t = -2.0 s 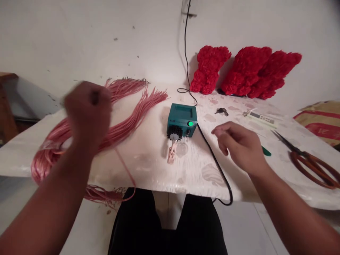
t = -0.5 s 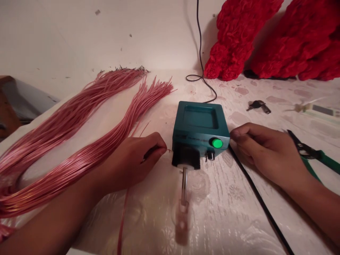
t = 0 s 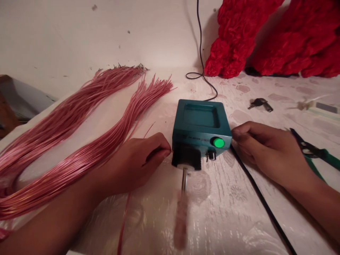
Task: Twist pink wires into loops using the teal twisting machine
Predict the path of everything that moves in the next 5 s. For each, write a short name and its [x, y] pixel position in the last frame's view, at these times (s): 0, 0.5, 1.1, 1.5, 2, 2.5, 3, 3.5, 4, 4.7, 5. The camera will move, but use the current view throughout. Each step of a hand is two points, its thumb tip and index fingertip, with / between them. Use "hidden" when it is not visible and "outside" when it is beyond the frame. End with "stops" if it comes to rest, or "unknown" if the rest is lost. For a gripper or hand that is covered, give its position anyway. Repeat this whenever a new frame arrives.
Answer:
single pink wire: [127, 202] [129, 203] [131, 202] [130, 203] [131, 203] [128, 209] hidden hidden hidden hidden hidden
right hand: [232, 133]/[233, 141] [231, 134]/[232, 141] [230, 134]/[232, 143] [230, 135]/[231, 143] [230, 135]/[231, 142] [233, 132]/[230, 137] [266, 146]/[252, 147] unknown

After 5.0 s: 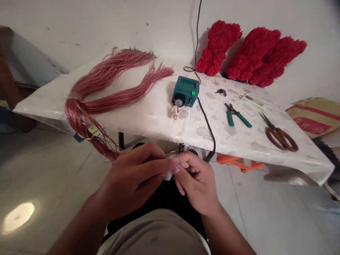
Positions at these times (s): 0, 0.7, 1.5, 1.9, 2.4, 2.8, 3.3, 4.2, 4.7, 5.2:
single pink wire: [170, 157] [168, 166] [169, 183] [160, 198] [163, 179] [149, 182] [162, 201] [153, 213] [144, 215] [138, 220]
left hand: [163, 166]/[181, 167] [164, 170]/[169, 170] [159, 170]/[161, 174] [159, 175]/[160, 179] [162, 180]/[161, 181] [161, 181]/[161, 180] [167, 187]/[159, 194] [167, 194]/[151, 206] [161, 193]/[156, 201] [161, 187]/[156, 198]
right hand: [171, 165]/[170, 169] [171, 164]/[170, 173] [203, 153]/[196, 153] [169, 177]/[162, 168] [168, 179]/[169, 182] [168, 180]/[168, 186] [167, 192]/[167, 201] [164, 198]/[161, 209] [167, 192]/[167, 201] [167, 186]/[167, 192]

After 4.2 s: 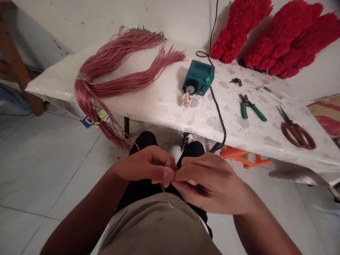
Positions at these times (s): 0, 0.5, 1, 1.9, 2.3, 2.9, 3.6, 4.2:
single pink wire: [165, 193] [156, 194] [151, 198] [163, 153] [180, 126] [186, 120] [191, 121] [190, 119]
left hand: [180, 177]/[162, 186] [172, 176]/[167, 182] [172, 170]/[167, 180] [173, 132]/[171, 141] [175, 109]/[176, 115] [179, 110]/[182, 112] [183, 109]/[185, 114] [183, 109]/[185, 113]
right hand: [176, 180]/[173, 190] [178, 175]/[179, 183] [178, 170]/[178, 175] [194, 134]/[191, 132] [196, 98]/[189, 91] [191, 93]/[186, 95] [189, 95]/[186, 95] [188, 96]/[185, 94]

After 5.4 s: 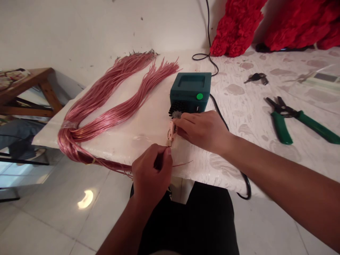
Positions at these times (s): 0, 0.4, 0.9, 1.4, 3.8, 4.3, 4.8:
single pink wire: [177, 165] [178, 165] [177, 168] [173, 175] hidden hidden hidden
left hand: [165, 151]/[169, 156] [166, 151]/[169, 156] [166, 151]/[168, 158] [162, 155]/[165, 163] [103, 137]/[103, 134] [125, 140]/[126, 131] [82, 125]/[98, 124]
right hand: [177, 125]/[176, 124] [175, 126]/[177, 125] [195, 122]/[183, 112] [206, 114]/[200, 112] unknown

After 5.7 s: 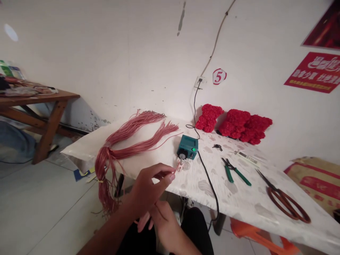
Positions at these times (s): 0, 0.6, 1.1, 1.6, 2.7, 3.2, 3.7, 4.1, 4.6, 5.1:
single pink wire: [174, 171] [177, 214] [173, 226] [175, 223] [176, 223] [176, 222] [177, 219] [176, 216] [174, 216] [171, 215]
left hand: [171, 175]/[174, 173] [170, 213]/[175, 222] [166, 224]/[168, 237] [168, 225]/[168, 238] [169, 226]/[173, 231] [171, 222]/[172, 236] [169, 218]/[169, 231] [168, 214]/[170, 226] [167, 215]/[164, 234] [161, 213]/[158, 231]
right hand: [147, 201]/[135, 225] [182, 215]/[184, 228] [182, 228]/[191, 246] [182, 224]/[191, 240] [179, 230]/[188, 245] [179, 225]/[183, 242] [178, 222]/[180, 234] [179, 218]/[177, 226] [178, 218]/[175, 225] [175, 218]/[177, 231]

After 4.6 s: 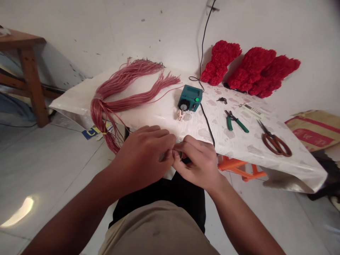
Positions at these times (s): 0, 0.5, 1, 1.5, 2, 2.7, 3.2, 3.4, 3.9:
single pink wire: [174, 148] [170, 148] [169, 148] [169, 149] [168, 150] [166, 136] [183, 142] [185, 146] [186, 158]
left hand: [166, 147]/[164, 160] [160, 147]/[158, 158] [161, 148]/[159, 159] [160, 152]/[154, 159] [165, 152]/[160, 156] [139, 122]/[140, 129] [175, 140]/[183, 141] [180, 149]/[187, 152] [184, 162]/[189, 173]
right hand: [177, 150]/[174, 155] [174, 150]/[176, 159] [172, 151]/[170, 151] [172, 152]/[176, 164] [171, 154]/[169, 162] [202, 143]/[203, 147] [188, 146]/[186, 148] [191, 146]/[189, 149] [195, 154]/[187, 150]

